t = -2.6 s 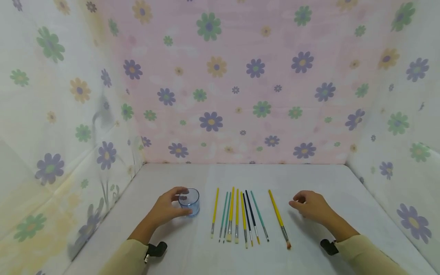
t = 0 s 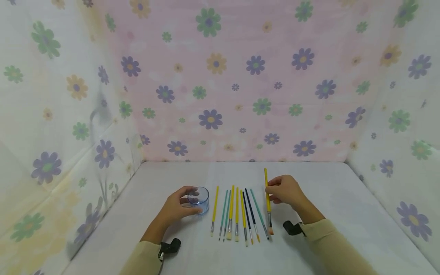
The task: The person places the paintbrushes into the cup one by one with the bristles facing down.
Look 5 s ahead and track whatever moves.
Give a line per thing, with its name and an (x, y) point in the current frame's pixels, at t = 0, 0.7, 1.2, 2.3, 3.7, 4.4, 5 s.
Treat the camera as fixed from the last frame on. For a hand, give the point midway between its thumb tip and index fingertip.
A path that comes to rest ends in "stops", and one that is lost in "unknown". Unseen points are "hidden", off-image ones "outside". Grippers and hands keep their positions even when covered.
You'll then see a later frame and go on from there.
large yellow paintbrush with brown bristles: (268, 202) (250, 182) (235, 173) (211, 181) (209, 185) stops
right hand: (262, 187) (246, 174) (233, 166) (208, 175) (216, 180) (243, 182) (253, 193)

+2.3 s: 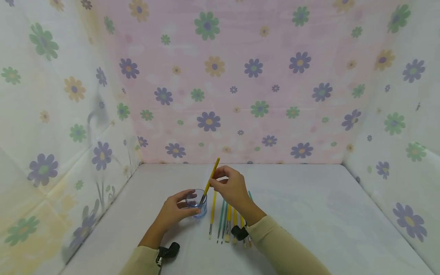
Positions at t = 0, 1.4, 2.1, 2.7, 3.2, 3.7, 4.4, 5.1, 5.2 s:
teal paintbrush: (250, 196) (250, 196) (250, 196) (250, 196) (250, 196) (259, 217) (257, 219) (251, 219) (248, 220)
right hand: (206, 177) (214, 182) (241, 184) (251, 194) (251, 207) (251, 210) (252, 209) (252, 205) (252, 204)

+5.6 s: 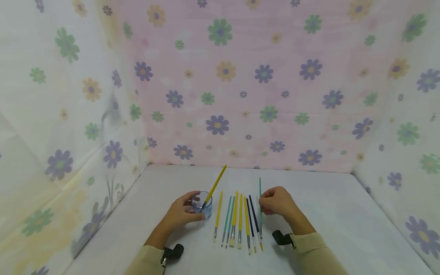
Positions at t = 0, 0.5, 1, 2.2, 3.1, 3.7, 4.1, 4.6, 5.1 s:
teal paintbrush: (261, 209) (249, 195) (239, 183) (217, 186) (213, 193) (214, 190) stops
right hand: (255, 200) (245, 189) (236, 179) (212, 187) (208, 195) (217, 188) (227, 182) (241, 187) (251, 194)

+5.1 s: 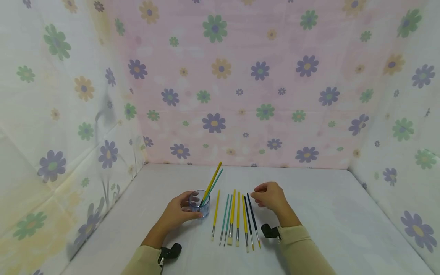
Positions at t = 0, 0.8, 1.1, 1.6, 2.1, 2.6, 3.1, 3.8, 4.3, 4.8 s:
thin dark navy paintbrush: (254, 220) (254, 220) (254, 221) (255, 220) (255, 220) (255, 220) (256, 218) (251, 205) (244, 195) (237, 179)
right hand: (248, 192) (248, 206) (247, 208) (248, 208) (248, 209) (249, 209) (250, 206) (244, 194) (240, 186) (233, 174)

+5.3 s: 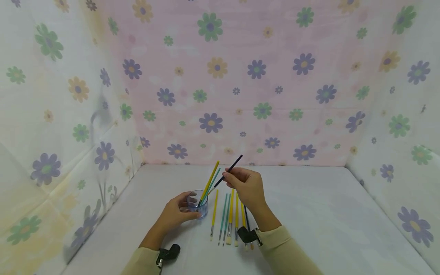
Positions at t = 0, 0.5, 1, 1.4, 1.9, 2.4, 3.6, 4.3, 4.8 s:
thin dark navy paintbrush: (221, 180) (211, 188) (209, 193) stops
right hand: (220, 173) (208, 183) (203, 191) (203, 194) (208, 191) (223, 182) (248, 192) (248, 203) (244, 206)

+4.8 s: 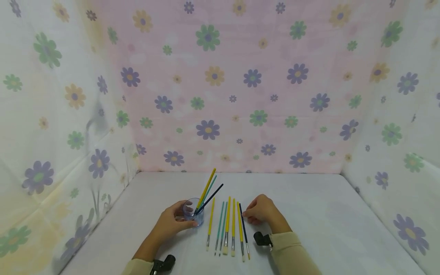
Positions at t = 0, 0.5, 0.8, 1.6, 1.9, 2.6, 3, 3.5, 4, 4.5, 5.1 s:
thin dark navy paintbrush: (244, 231) (244, 231) (244, 231) (242, 232) (242, 232) (244, 232) (247, 231) (249, 230) (251, 230) (248, 225) (243, 212)
right hand: (242, 213) (239, 215) (237, 216) (236, 217) (236, 217) (240, 216) (242, 216) (243, 218) (243, 216) (243, 209) (239, 197)

